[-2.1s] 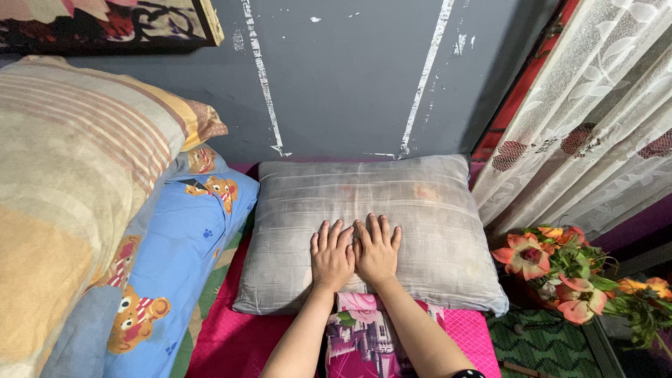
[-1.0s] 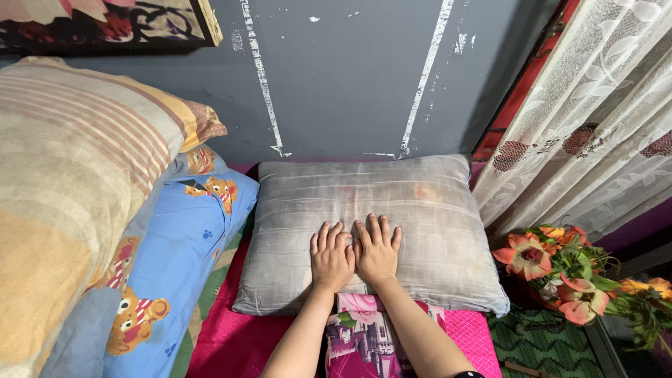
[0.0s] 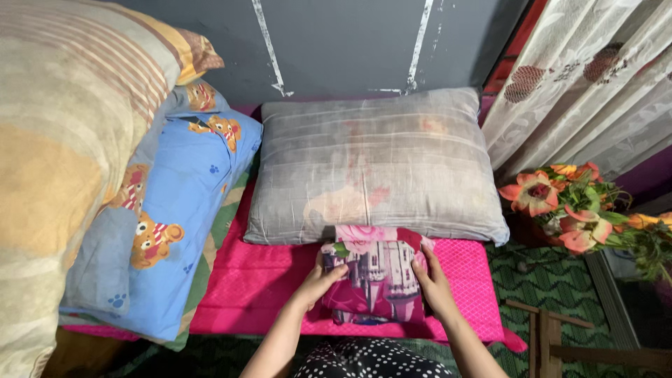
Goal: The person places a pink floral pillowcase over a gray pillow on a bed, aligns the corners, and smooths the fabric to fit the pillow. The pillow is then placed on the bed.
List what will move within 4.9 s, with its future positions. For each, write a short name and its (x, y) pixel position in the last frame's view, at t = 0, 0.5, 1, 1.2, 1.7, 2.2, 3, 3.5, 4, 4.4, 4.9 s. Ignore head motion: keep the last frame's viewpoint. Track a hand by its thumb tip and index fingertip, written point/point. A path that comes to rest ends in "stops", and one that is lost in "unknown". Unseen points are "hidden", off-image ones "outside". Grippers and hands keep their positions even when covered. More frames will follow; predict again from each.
pink floral pillowcase: (375, 278) (284, 273) (269, 276) (268, 274) (351, 178) (360, 200) (371, 201) (402, 169) (462, 68) (432, 106) (450, 84)
folded castle-print pillowcase stack: (370, 233) (276, 228) (252, 232) (277, 285) stops
left hand: (345, 267)/(328, 243) (245, 266)/(246, 255) (228, 266)/(217, 248) (238, 260)/(238, 242) (315, 233)/(326, 232) (325, 191)/(333, 179) (350, 195)/(348, 173) (330, 117)/(315, 104) outside outside (147, 45)/(166, 4)
right hand: (415, 263)/(423, 246) (325, 257)/(331, 231) (322, 254)/(319, 233) (314, 266)/(316, 231) (410, 209)/(419, 209) (406, 220)/(403, 209) (388, 178)/(395, 163) (453, 163)/(448, 147) (600, 66)/(598, 48) (604, 105)/(631, 67) (669, 164)/(663, 146)

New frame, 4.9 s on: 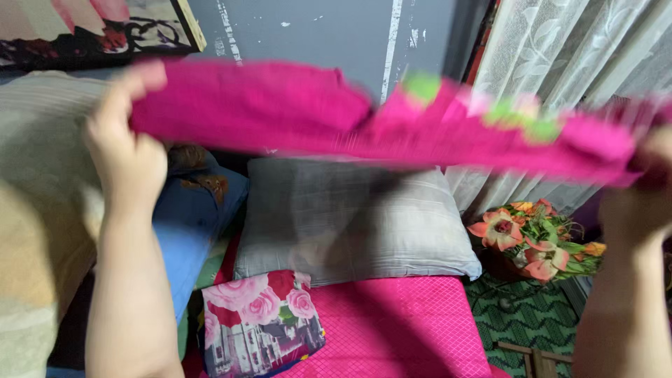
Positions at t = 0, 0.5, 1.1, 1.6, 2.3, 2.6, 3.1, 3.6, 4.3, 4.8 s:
gray pillow: (352, 220) (352, 220) (352, 220) (352, 220) (352, 220) (352, 220) (352, 220) (352, 220) (454, 190) (417, 169)
pink floral pillowcase: (378, 121) (366, 249) (357, 269) (358, 282) (356, 279) (358, 278) (382, 224) (333, 237) (336, 230) (290, 253)
left hand: (144, 113)/(159, 83) (229, 323)/(236, 308) (204, 328)/(205, 326) (224, 339)/(235, 314) (377, 260)/(362, 232) (397, 275)/(391, 246) (310, 162)/(318, 150) (277, 209)/(289, 194) (299, 196)/(285, 178) (195, 198)/(198, 190)
right hand: (597, 169)/(585, 154) (467, 339)/(454, 323) (508, 357)/(503, 340) outside/(458, 353) (486, 324)/(497, 322) (493, 311)/(494, 314) (522, 163)/(517, 161) (435, 220)/(457, 200) (438, 235)/(430, 234) (458, 221)/(471, 203)

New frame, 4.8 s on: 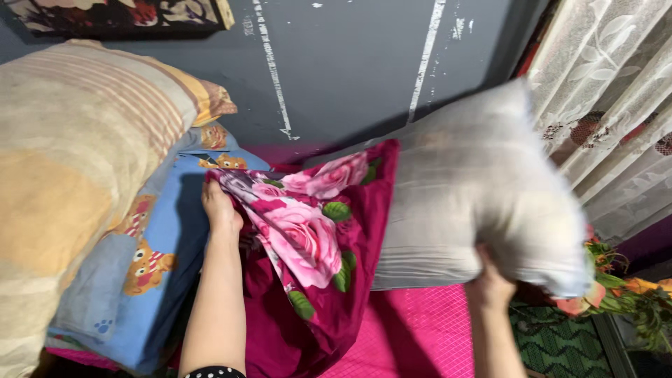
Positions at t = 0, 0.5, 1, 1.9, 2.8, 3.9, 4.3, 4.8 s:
gray pillow: (457, 200) (435, 246) (411, 299) (410, 305) (405, 310) (453, 306) (443, 307) (447, 322)
pink floral pillowcase: (299, 247) (290, 256) (284, 215) (286, 213) (286, 230) (321, 208) (345, 194) (337, 196)
left hand: (213, 178)/(217, 170) (256, 155)/(253, 144) (264, 197)/(246, 178) (304, 244)/(307, 238) (305, 176)/(305, 176) (312, 181)/(311, 178) (379, 144)/(383, 141) (433, 183)/(435, 184)

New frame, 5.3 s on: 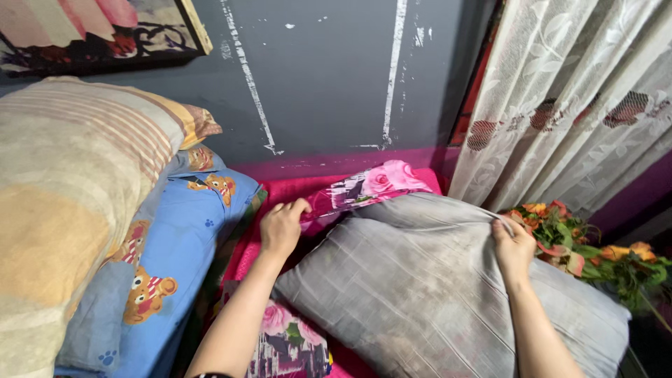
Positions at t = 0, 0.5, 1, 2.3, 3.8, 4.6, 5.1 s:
gray pillow: (446, 294) (452, 285) (453, 278) (438, 266) (456, 288) (450, 282) (447, 279)
pink floral pillowcase: (362, 191) (354, 195) (349, 199) (313, 214) (352, 172) (361, 162) (375, 153)
left hand: (297, 216)/(307, 209) (299, 255)/(305, 243) (299, 249)/(306, 238) (322, 272)/(315, 249) (336, 233)/(340, 218) (344, 163)/(342, 157) (353, 173)/(353, 170)
right hand: (498, 222)/(500, 219) (486, 229)/(496, 219) (378, 301)/(368, 264) (370, 285)/(365, 263) (450, 277)/(458, 271) (437, 292)/(445, 286) (427, 296)/(436, 289)

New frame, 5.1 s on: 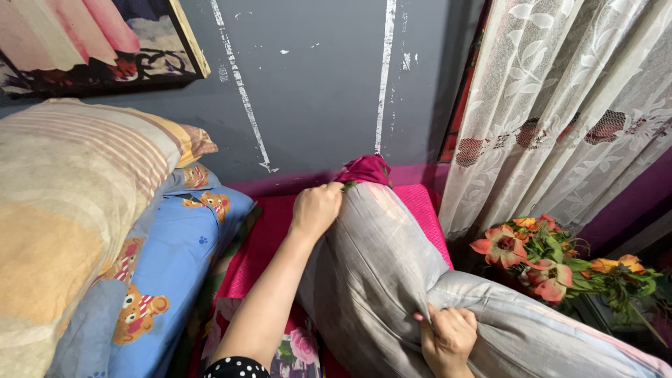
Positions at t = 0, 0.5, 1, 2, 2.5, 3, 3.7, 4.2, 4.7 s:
gray pillow: (436, 294) (447, 296) (447, 299) (469, 320) (460, 299) (458, 300) (390, 275) (385, 264) (395, 254)
pink floral pillowcase: (362, 171) (360, 227) (350, 216) (388, 242) (378, 220) (372, 214) (314, 198) (308, 199) (304, 193)
left hand: (342, 191)/(342, 188) (425, 259)/(413, 263) (386, 242)/(380, 233) (419, 303)/(409, 310) (314, 281)/(315, 270) (319, 281)/(315, 274) (302, 244)/(299, 236) (275, 243)/(268, 241) (275, 231)/(268, 232)
right hand: (417, 311)/(425, 304) (422, 311)/(428, 310) (430, 230)/(421, 204) (457, 265)/(443, 255) (447, 323)/(453, 278) (549, 364)/(593, 350) (444, 314)/(483, 295) (356, 293)/(341, 260) (391, 238)/(390, 229)

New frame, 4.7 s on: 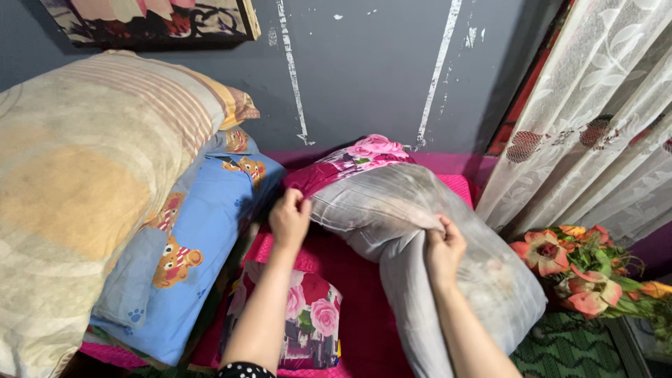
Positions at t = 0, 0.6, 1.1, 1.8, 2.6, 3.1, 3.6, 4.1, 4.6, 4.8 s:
gray pillow: (430, 242) (397, 253) (397, 273) (397, 286) (407, 279) (415, 273) (411, 280) (418, 292) (407, 277) (407, 277)
pink floral pillowcase: (346, 165) (332, 161) (357, 182) (392, 201) (385, 188) (388, 180) (395, 188) (408, 205) (408, 196) (406, 197)
left hand: (312, 199)/(305, 199) (345, 180)/(346, 173) (325, 245)/(333, 238) (317, 258)/(323, 254) (333, 238)/(332, 234) (376, 221)/(378, 211) (383, 246)/(375, 221) (390, 261)/(391, 257) (313, 202)/(317, 196) (319, 211)/(317, 206)
right hand: (429, 225)/(430, 216) (354, 243)/(359, 234) (381, 226)/(377, 218) (443, 243)/(435, 241) (470, 246)/(468, 231) (462, 212)/(464, 199) (457, 206)/(455, 207) (457, 231)/(464, 232) (447, 230)/(452, 227) (452, 231)/(456, 229)

